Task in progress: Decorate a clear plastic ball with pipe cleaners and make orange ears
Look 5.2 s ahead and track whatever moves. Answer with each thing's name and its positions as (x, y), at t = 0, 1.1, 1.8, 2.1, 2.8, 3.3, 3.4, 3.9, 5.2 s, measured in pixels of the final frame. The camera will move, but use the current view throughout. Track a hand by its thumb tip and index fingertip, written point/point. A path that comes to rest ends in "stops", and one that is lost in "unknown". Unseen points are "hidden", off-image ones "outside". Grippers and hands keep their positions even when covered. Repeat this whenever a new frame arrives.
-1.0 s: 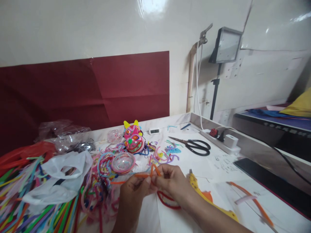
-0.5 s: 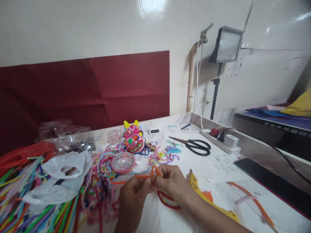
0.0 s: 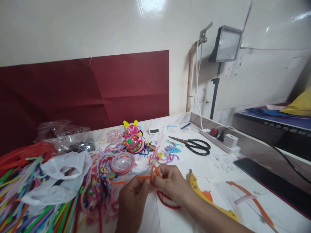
orange triangular pipe cleaner ear: (154, 174) (157, 178) (155, 180) (154, 178) (154, 179) (153, 179) (152, 179) stops
right hand: (152, 179)/(157, 181) (153, 187)/(158, 188) (153, 188)/(154, 189) (148, 187)/(156, 185) (151, 185)/(157, 176) (154, 174)/(160, 180) (154, 174)/(161, 180) (152, 175)/(159, 175) (150, 174)/(155, 176)

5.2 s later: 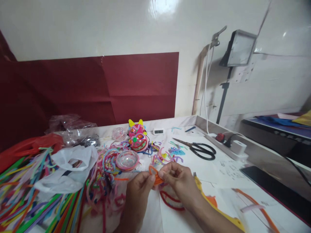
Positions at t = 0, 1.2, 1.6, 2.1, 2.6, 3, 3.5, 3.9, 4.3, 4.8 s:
left hand: (155, 174)/(156, 183) (155, 174)/(156, 181) (155, 174)/(157, 180) (155, 175)/(155, 179) (154, 175)/(157, 177) (154, 175)/(154, 172) (154, 175)/(153, 172) (154, 175)/(154, 172) (154, 175)/(155, 171) (153, 173)/(158, 173)
right hand: (157, 171)/(161, 175) (156, 171)/(157, 179) (155, 173)/(159, 175) (156, 171)/(152, 178) (158, 174)/(152, 176) (156, 174)/(152, 175) (157, 174)/(152, 179) (156, 174)/(153, 180) (157, 174)/(153, 178) (158, 173)/(157, 176)

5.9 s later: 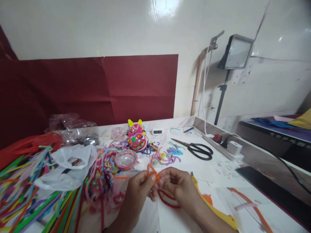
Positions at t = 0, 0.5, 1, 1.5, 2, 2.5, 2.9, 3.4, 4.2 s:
orange triangular pipe cleaner ear: (153, 173) (153, 176) (153, 178) (154, 173) (150, 173) (151, 177) (149, 175) (157, 178) (148, 208)
left hand: (156, 175)/(157, 183) (155, 172)/(154, 177) (155, 173)/(155, 183) (155, 173)/(156, 179) (156, 173)/(155, 180) (158, 175)/(156, 182) (154, 173)/(153, 178) (153, 173)/(154, 175) (61, 222)/(67, 223)
right hand: (158, 179)/(158, 179) (158, 182)/(159, 178) (158, 183)/(160, 178) (162, 181)/(162, 174) (177, 165)/(178, 165) (176, 164)/(174, 165) (153, 162)/(151, 165) (155, 175)/(161, 179) (162, 216)/(162, 223)

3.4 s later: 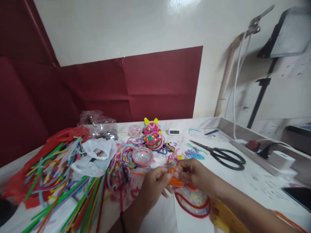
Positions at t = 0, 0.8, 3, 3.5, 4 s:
orange triangular pipe cleaner ear: (175, 179) (165, 207) stops
left hand: (171, 173)/(171, 175) (90, 201)/(94, 202) (92, 206)/(91, 205) (87, 200)/(86, 207) (131, 222)/(123, 231)
right hand: (174, 176)/(181, 181) (181, 220)/(181, 226) unknown

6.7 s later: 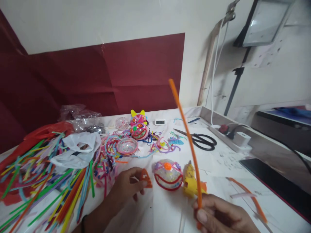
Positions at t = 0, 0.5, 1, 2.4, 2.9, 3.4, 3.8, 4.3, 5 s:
orange triangular pipe cleaner ear: (146, 180) (156, 167) (156, 163) (139, 169) stops
long orange pipe cleaner: hidden (249, 150) (249, 143) (202, 154) (185, 146) (179, 150) (172, 159) (169, 160) (165, 149)
left hand: (148, 182)/(146, 179) (159, 169)/(159, 171) (160, 164)/(158, 167) (163, 209)/(163, 208) (162, 193)/(160, 197) (154, 176)/(152, 180) (145, 166)/(144, 164) (148, 166)/(150, 166) (148, 170)/(152, 170)

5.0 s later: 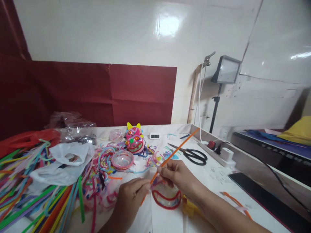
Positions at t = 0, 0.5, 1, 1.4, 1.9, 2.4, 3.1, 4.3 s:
orange triangular pipe cleaner ear: (137, 185) (137, 185) (137, 185) (137, 185) (138, 183) (137, 180) (137, 181) (134, 174)
long orange pipe cleaner: (166, 161) (159, 165) (155, 161) (157, 155) (154, 161) (155, 158) (154, 155) (155, 160)
left hand: (149, 184)/(153, 185) (151, 186)/(151, 189) (148, 174)/(145, 181) (134, 183)/(136, 182) (135, 187)/(135, 184) (141, 180)/(139, 181) (145, 189)/(140, 181) (142, 181)/(135, 173)
right hand: (155, 167)/(163, 178) (156, 170)/(153, 171) (149, 173)/(153, 172) (147, 166)/(149, 167) (148, 168)/(150, 169) (147, 167)/(152, 169) (146, 169)/(151, 171) (143, 167)/(145, 169)

